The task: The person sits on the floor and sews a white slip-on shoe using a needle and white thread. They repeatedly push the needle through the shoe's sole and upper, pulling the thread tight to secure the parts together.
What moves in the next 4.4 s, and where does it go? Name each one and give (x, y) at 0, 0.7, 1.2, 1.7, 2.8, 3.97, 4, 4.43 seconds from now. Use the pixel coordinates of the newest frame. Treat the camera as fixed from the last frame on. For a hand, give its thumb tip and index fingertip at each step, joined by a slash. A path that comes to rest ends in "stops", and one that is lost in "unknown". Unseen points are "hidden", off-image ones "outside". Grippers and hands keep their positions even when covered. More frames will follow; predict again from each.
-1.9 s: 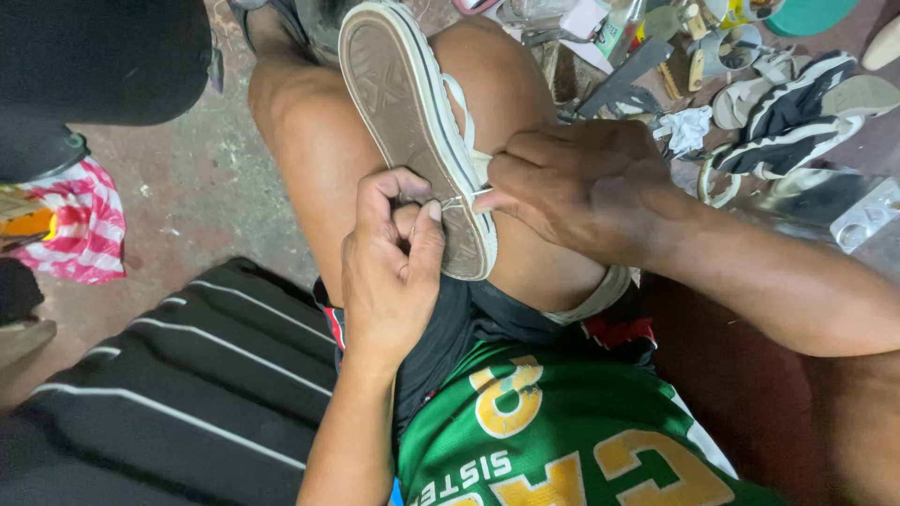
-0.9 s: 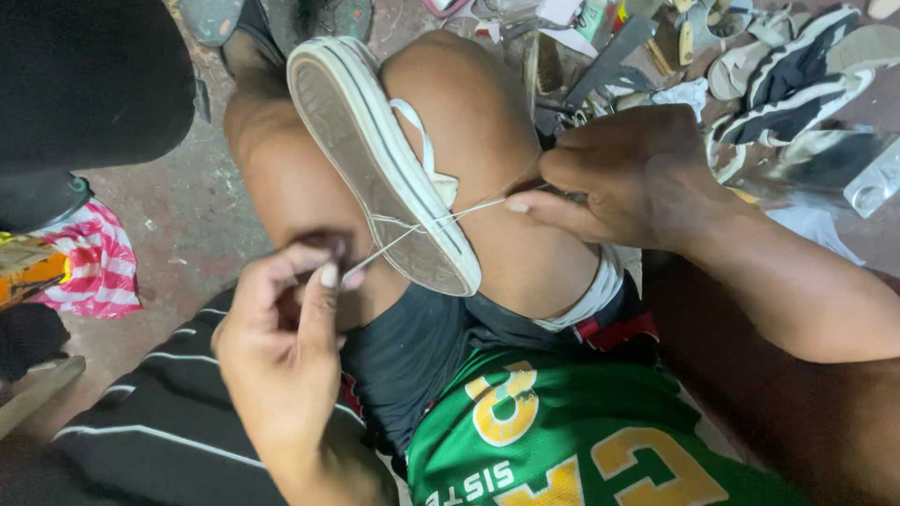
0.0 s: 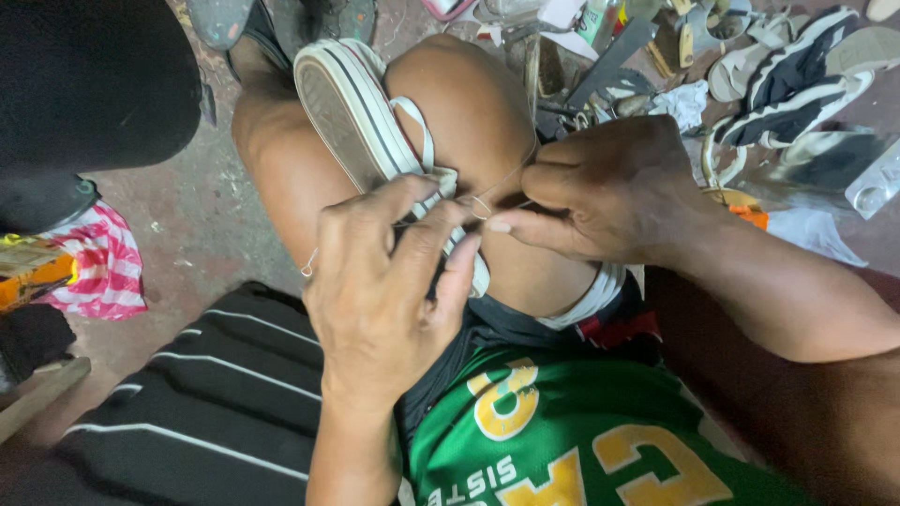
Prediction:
white sneaker with brown sole: (382, 152) (381, 170) (398, 185) (377, 170) (389, 181) (358, 183) (357, 181) (362, 176)
wooden-handled stitching needle (awl): (529, 205) (486, 225) (527, 219) hidden (553, 217) (449, 219) (448, 216) (513, 217)
white thread: (475, 207) (417, 237) (445, 273) (445, 264) (469, 207) (307, 253) (303, 250) (378, 230)
left hand: (470, 242)/(455, 210) (397, 253)/(377, 231) (430, 303)/(417, 239) (502, 290)/(396, 189) (397, 256)/(372, 227) (164, 281)/(167, 318) (165, 279)/(159, 310) (397, 250)/(352, 236)
right hand: (500, 233)/(523, 204) (441, 293)/(475, 207) (484, 267)/(502, 233) (492, 222)/(492, 214) (535, 259)/(511, 177) (411, 243)/(401, 188) (411, 243)/(401, 188) (491, 289)/(482, 154)

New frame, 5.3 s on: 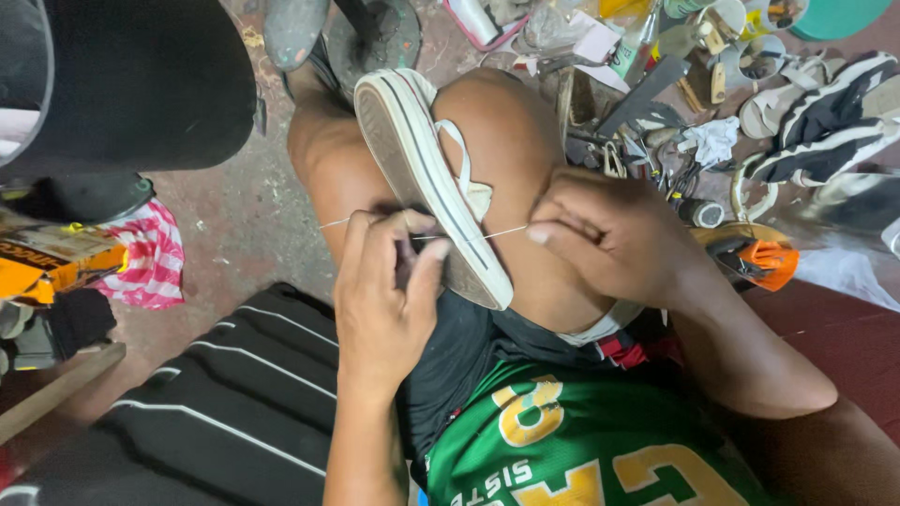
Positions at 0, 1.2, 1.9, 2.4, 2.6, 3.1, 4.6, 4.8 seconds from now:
white sneaker with brown sole: (430, 186) (540, 167) (699, 155) (694, 143) (692, 138) (652, 133) (500, 171) (493, 171)
wooden-handled stitching needle (awl): hidden (644, 204) (804, 205) (813, 195) (810, 193) (764, 162) hidden hidden
white thread: (498, 233) (472, 195) (705, 188) (688, 184) (684, 181) (664, 153) (463, 205) (463, 205)
left hand: (434, 247)/(419, 234) (425, 236)/(382, 202) (190, 196)/(185, 176) (241, 164)/(267, 151) (263, 178)/(276, 165) (268, 232)/(254, 219) (537, 269)/(454, 151) (537, 273)/(451, 160)
right hand: (529, 236)/(544, 226) (567, 194)/(626, 200) (727, 189)/(792, 193) (730, 179)/(797, 192) (725, 173)/(793, 187) (672, 168)/(739, 165) (717, 213)/(690, 186) (598, 254)/(579, 226)

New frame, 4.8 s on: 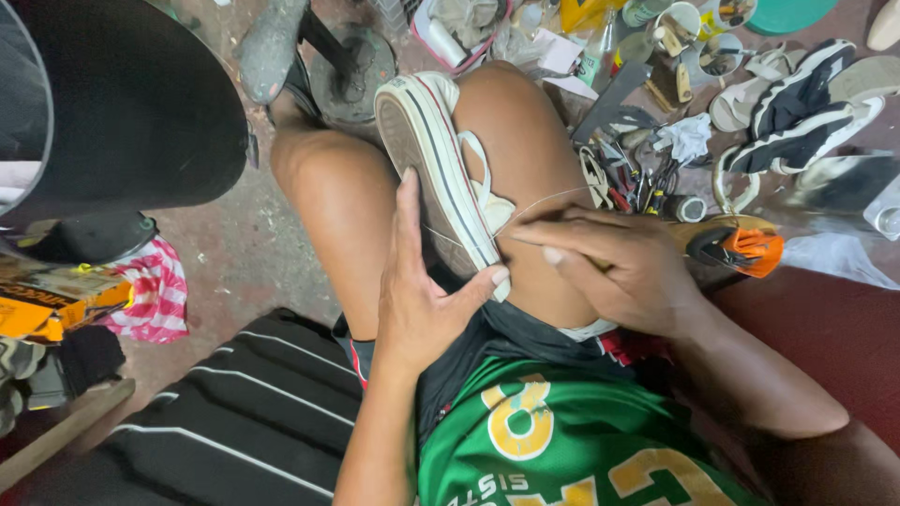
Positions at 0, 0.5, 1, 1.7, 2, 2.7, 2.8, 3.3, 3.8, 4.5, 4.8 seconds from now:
white sneaker with brown sole: (444, 183) (424, 174) (416, 173) (406, 185) (399, 185) (389, 186) (390, 186) (400, 182) (487, 152) (460, 155) (411, 185)
wooden-handled stitching needle (awl): hidden (497, 248) (502, 237) (497, 226) (473, 214) (498, 189) (496, 190) (500, 182) (551, 187) (518, 188) (459, 213)
white thread: (546, 198) (546, 198) (546, 198) (546, 198) (546, 198) (546, 198) (546, 198) (546, 198) (546, 198) (432, 233) (422, 231)
left hand: (502, 277)/(402, 177) (500, 276)/(395, 174) (501, 268)/(388, 171) (473, 251)/(386, 169) (468, 246)/(377, 163) (457, 248)/(366, 162) (458, 248)/(365, 164) (447, 247)/(336, 172) (379, 222)/(369, 197) (381, 238)/(397, 238) (406, 228)/(415, 217)
right hand: (558, 252)/(536, 226) (515, 253)/(489, 232) (524, 240)/(487, 219) (512, 227)/(481, 211) (498, 214)/(476, 206) (471, 215)/(478, 204) (468, 215)/(479, 205) (477, 208)/(478, 196) (571, 177)/(562, 176) (532, 196)/(524, 182) (468, 221)/(468, 205)

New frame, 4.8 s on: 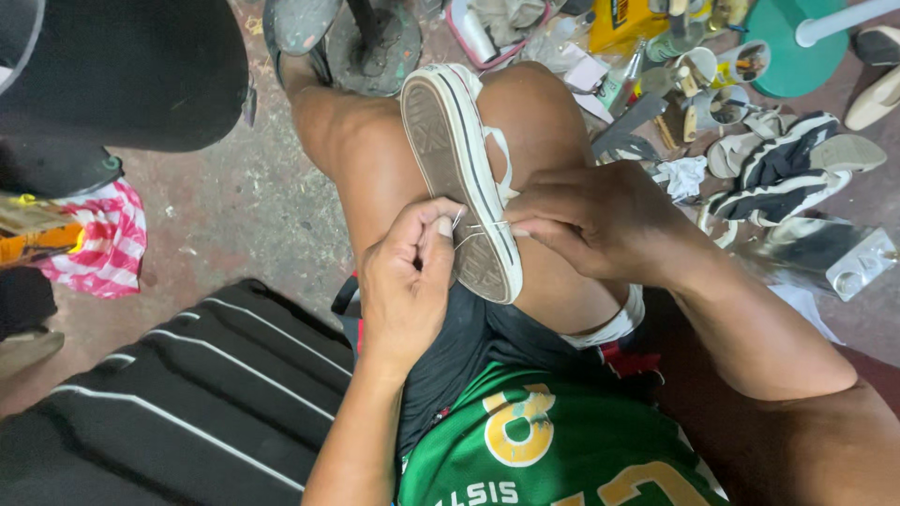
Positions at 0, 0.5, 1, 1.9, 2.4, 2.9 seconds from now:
white sneaker with brown sole: (461, 183) (448, 175) (452, 175) (448, 158) (455, 180) (454, 178)
wooden-handled stitching needle (awl): (506, 222) (499, 222) (492, 227) (582, 225) (594, 234) (606, 242)
white thread: (467, 233) (474, 232) (479, 235) (525, 217) (521, 238) (524, 257)
left hand: (445, 226)/(455, 216) (460, 236)/(451, 232) (462, 235)/(441, 227) (528, 260)/(502, 210) (468, 237)/(464, 220) (461, 272)/(466, 216)
right hand: (516, 233)/(517, 216) (517, 229)/(520, 221) (507, 241)/(552, 216) (568, 246)/(627, 226) (524, 273)/(537, 228) (564, 273)/(573, 262)

